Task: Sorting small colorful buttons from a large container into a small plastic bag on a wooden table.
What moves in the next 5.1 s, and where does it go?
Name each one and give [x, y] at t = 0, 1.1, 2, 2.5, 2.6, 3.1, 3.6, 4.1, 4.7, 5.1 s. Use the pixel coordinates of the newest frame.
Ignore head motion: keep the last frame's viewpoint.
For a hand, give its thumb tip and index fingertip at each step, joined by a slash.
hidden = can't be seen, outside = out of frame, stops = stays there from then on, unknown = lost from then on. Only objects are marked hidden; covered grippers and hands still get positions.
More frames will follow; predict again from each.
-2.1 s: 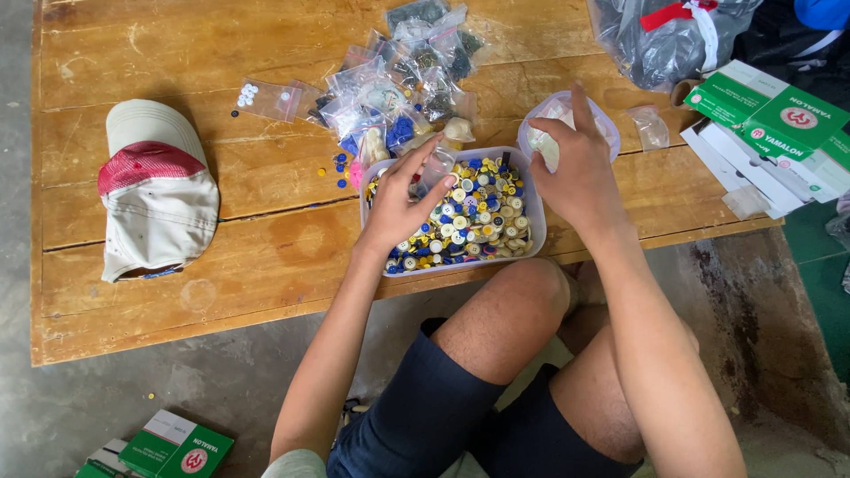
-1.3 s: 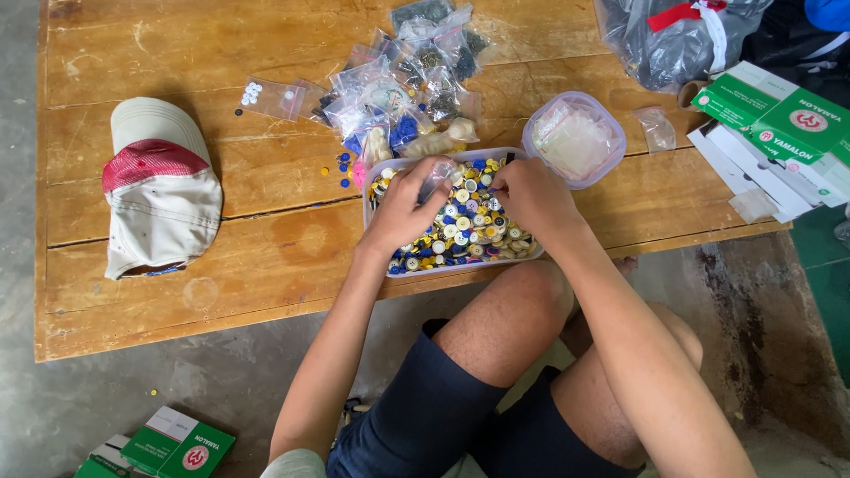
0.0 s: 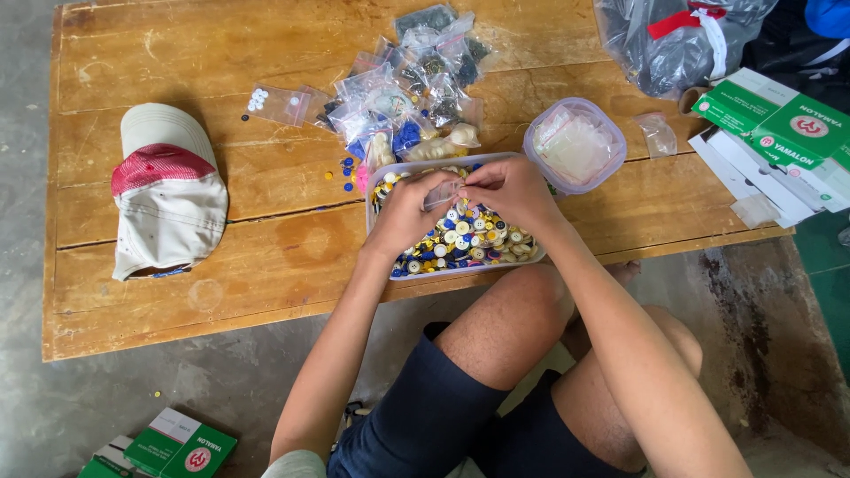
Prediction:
small clear plastic bag: [442, 194] [450, 210] [457, 206] [457, 207] [456, 206] [459, 214] [459, 210] [449, 200] stops
small blue button: hidden hidden hidden hidden hidden hidden [490, 190] [466, 192] hidden hidden
left hand: [456, 198]/[464, 179] [451, 218]/[463, 206] [451, 217]/[462, 201] [448, 216]/[461, 201] [448, 215]/[460, 200] [447, 217]/[463, 208] [449, 215]/[464, 205] [472, 201]/[463, 193] [472, 212]/[455, 201] [477, 214]/[459, 199]
right hand: [460, 196]/[463, 184] [480, 203]/[475, 199] [483, 195]/[476, 187] [481, 195]/[477, 183] [485, 188]/[481, 176] [481, 198]/[477, 190] [477, 194]/[474, 186] [476, 194]/[466, 186] [459, 206]/[452, 203] [463, 200]/[451, 196]

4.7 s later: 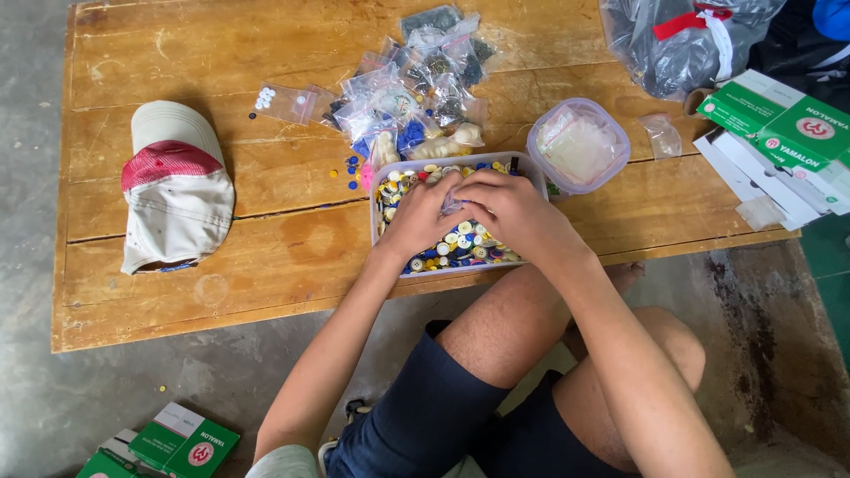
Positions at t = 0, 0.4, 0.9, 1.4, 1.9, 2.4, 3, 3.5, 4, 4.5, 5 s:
small clear plastic bag: [453, 203] [454, 200] [453, 201] [438, 169] [436, 175] [431, 182] [427, 199] [444, 193] [439, 186] [424, 177] [438, 207]
left hand: [475, 210]/[458, 198] [480, 212]/[463, 197] [478, 209]/[460, 198] [455, 178]/[444, 158] [449, 185]/[433, 170] [436, 196]/[439, 171] [428, 217]/[429, 190] [441, 211]/[448, 180] [455, 196]/[451, 184] [434, 185]/[430, 158] [432, 225]/[441, 206]
right hand: [462, 203]/[455, 200] [466, 197]/[454, 194] [462, 210]/[457, 197] [480, 169]/[476, 157] [469, 206]/[465, 196] [459, 186]/[460, 181] [457, 213]/[448, 199] [459, 207]/[457, 199] [477, 191]/[474, 187] [473, 193]/[474, 183] [459, 206]/[461, 199]

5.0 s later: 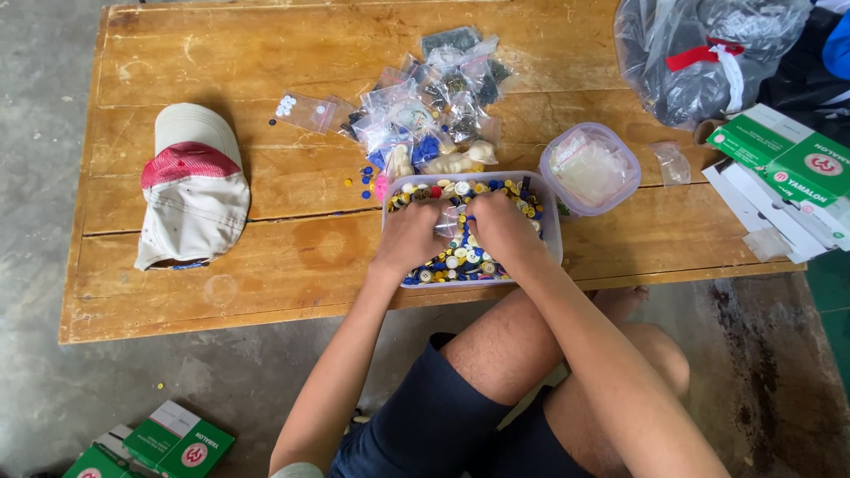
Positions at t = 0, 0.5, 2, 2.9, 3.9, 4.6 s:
small clear plastic bag: [448, 222] [445, 227] [438, 213] [439, 214] [457, 201] [456, 196]
left hand: [442, 240]/[451, 222] [439, 242]/[452, 220] [457, 216]/[463, 206] [470, 225]/[472, 193] [479, 216]/[470, 182] [468, 195]/[472, 187]
right hand: [469, 222]/[470, 216] [463, 234]/[465, 220] [475, 221]/[468, 208] [467, 209]/[454, 202] [483, 200]/[471, 183] [500, 223]/[514, 211]

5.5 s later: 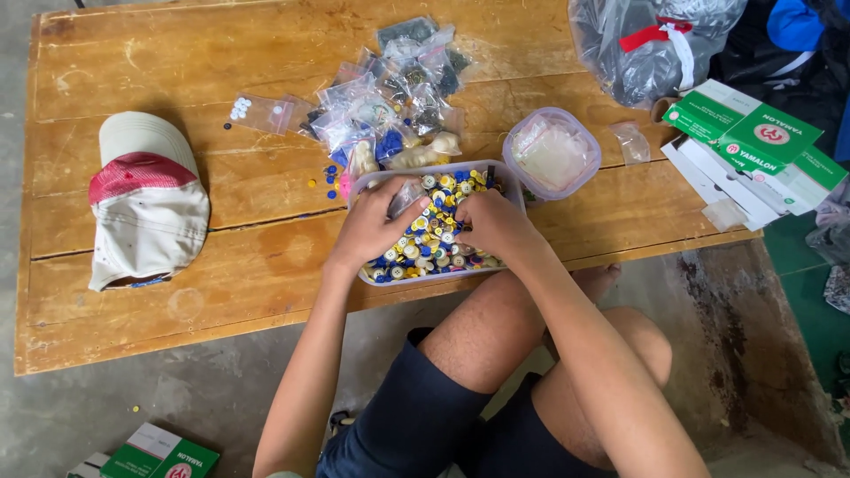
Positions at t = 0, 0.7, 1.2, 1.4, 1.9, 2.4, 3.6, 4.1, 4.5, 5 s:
small clear plastic bag: [405, 198] [409, 206] [410, 213] [409, 214] [411, 213] [411, 211] [420, 225] [409, 208] stops
small blue button: hidden [449, 193] [427, 202] [423, 206] hidden hidden hidden hidden hidden hidden
left hand: [428, 196]/[423, 181] [433, 218]/[428, 183] [435, 232]/[431, 193] [435, 233]/[430, 195] [436, 234]/[430, 194] [434, 230]/[432, 191] [429, 243]/[433, 223] [422, 219]/[422, 200] [424, 219]/[427, 189] [426, 227]/[430, 193]
right hand: [457, 235]/[457, 217] [455, 204]/[447, 192] [436, 206]/[427, 190] [434, 208]/[422, 194] [437, 205]/[418, 194] [440, 208]/[417, 178] [455, 216]/[452, 211] [441, 221]/[443, 212] [439, 204]/[438, 200] [444, 202]/[436, 192]

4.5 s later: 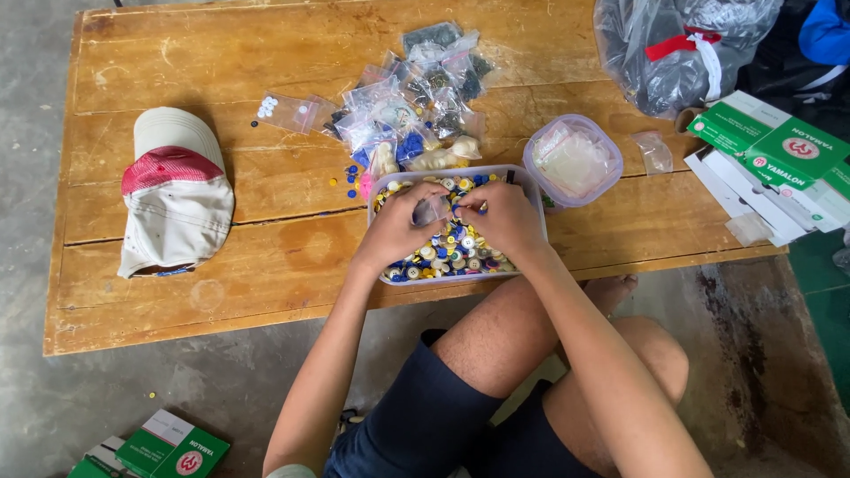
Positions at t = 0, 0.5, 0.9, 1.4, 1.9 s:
small clear plastic bag: [433, 210] [432, 215] [428, 222] [420, 208] [430, 227]
small blue button: [456, 208] [456, 199] [443, 221] hidden hidden
left hand: [445, 221]/[449, 192] [446, 230]/[452, 197] [449, 236]/[448, 207] [442, 212]/[433, 197] [434, 242]/[452, 206]
right hand: [459, 207]/[458, 204] [465, 206]/[458, 195] [450, 218]/[443, 213] [480, 205]/[473, 198] [461, 232]/[459, 225]

